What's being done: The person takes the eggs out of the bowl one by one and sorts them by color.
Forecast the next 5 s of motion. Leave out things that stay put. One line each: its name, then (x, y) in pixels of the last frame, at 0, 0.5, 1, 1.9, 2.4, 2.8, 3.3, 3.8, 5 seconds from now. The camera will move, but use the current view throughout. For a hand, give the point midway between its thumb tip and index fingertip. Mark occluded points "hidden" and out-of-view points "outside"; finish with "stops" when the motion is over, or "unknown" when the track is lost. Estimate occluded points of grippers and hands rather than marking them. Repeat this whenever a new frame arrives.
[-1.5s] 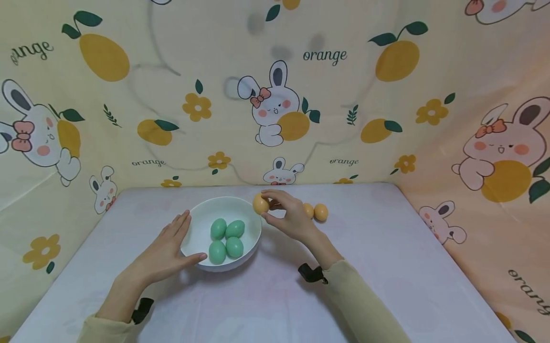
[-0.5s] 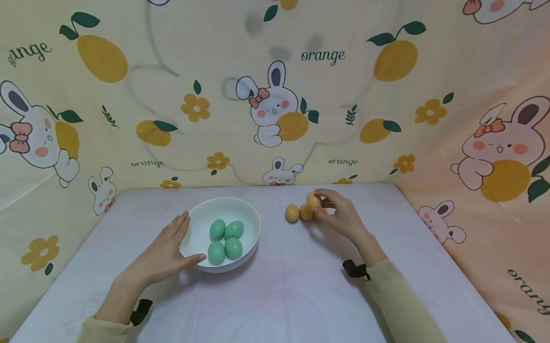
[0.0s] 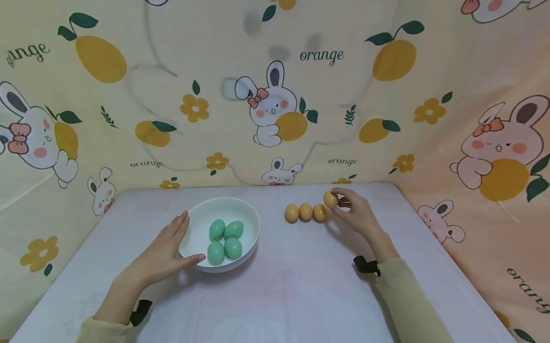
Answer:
orange egg: (331, 199) (336, 207) (334, 213) stops
right hand: (337, 200) (341, 207) (339, 212) (340, 209) (331, 198) (306, 199) (270, 201) (240, 210) (217, 230)

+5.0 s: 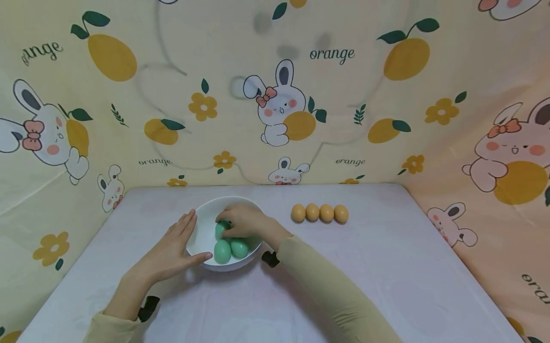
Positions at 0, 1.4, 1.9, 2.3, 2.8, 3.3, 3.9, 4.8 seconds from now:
green egg: (222, 230) (219, 212) (225, 207) (243, 207) (273, 210) (291, 223) (298, 243) (300, 245)
right hand: (224, 229) (223, 212) (230, 207) (249, 207) (277, 211) (297, 223) (302, 241) (303, 244)

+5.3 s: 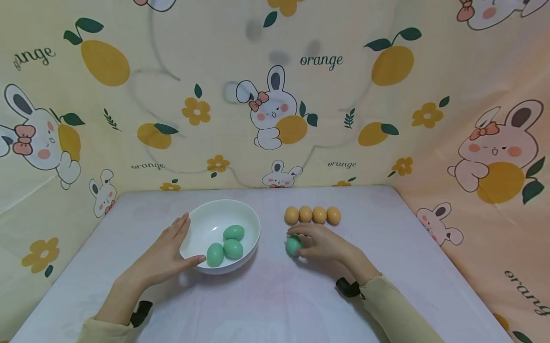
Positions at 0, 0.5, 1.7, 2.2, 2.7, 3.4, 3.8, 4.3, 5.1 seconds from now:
green egg: (215, 254) (215, 254) (215, 254) (214, 254) (212, 254) (211, 249) (210, 243) (222, 233) (274, 217)
right hand: (296, 244) (292, 232) (226, 242) (217, 251) (215, 255) (214, 249) (214, 243) (225, 235) (278, 219)

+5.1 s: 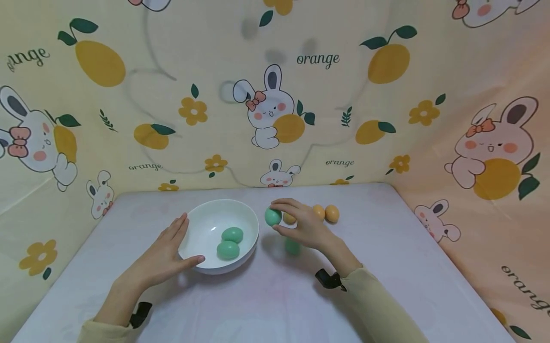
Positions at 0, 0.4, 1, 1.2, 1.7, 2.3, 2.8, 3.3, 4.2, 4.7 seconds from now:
green egg: (272, 216) (291, 219) (306, 228) (308, 234) (309, 243) stops
right hand: (277, 218) (295, 221) (309, 229) (312, 235) (313, 243) (311, 245) (311, 243) (304, 227) (256, 221) (235, 235)

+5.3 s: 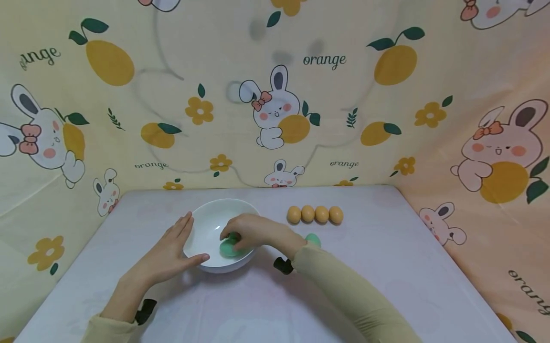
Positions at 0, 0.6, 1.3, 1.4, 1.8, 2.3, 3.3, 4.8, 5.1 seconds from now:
green egg: (230, 248) (225, 250) (222, 242) (221, 240) (219, 236) (220, 228) (240, 215) (316, 213) (327, 221)
right hand: (233, 245) (227, 250) (224, 243) (223, 242) (223, 238) (223, 229) (244, 217) (320, 211) (330, 218)

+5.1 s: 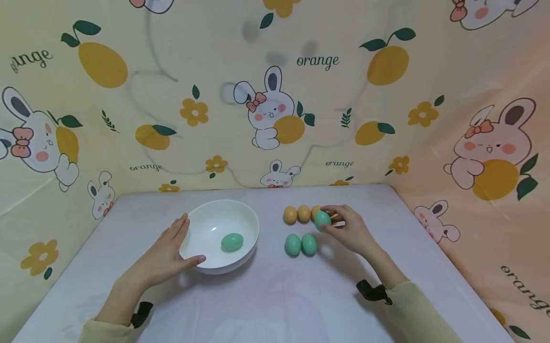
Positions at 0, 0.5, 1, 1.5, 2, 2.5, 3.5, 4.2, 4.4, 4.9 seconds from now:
green egg: (322, 220) (327, 237) stops
right hand: (326, 218) (329, 232) (327, 237) (327, 238) (327, 239) (327, 236) (289, 213) (250, 223) (242, 229) (235, 239)

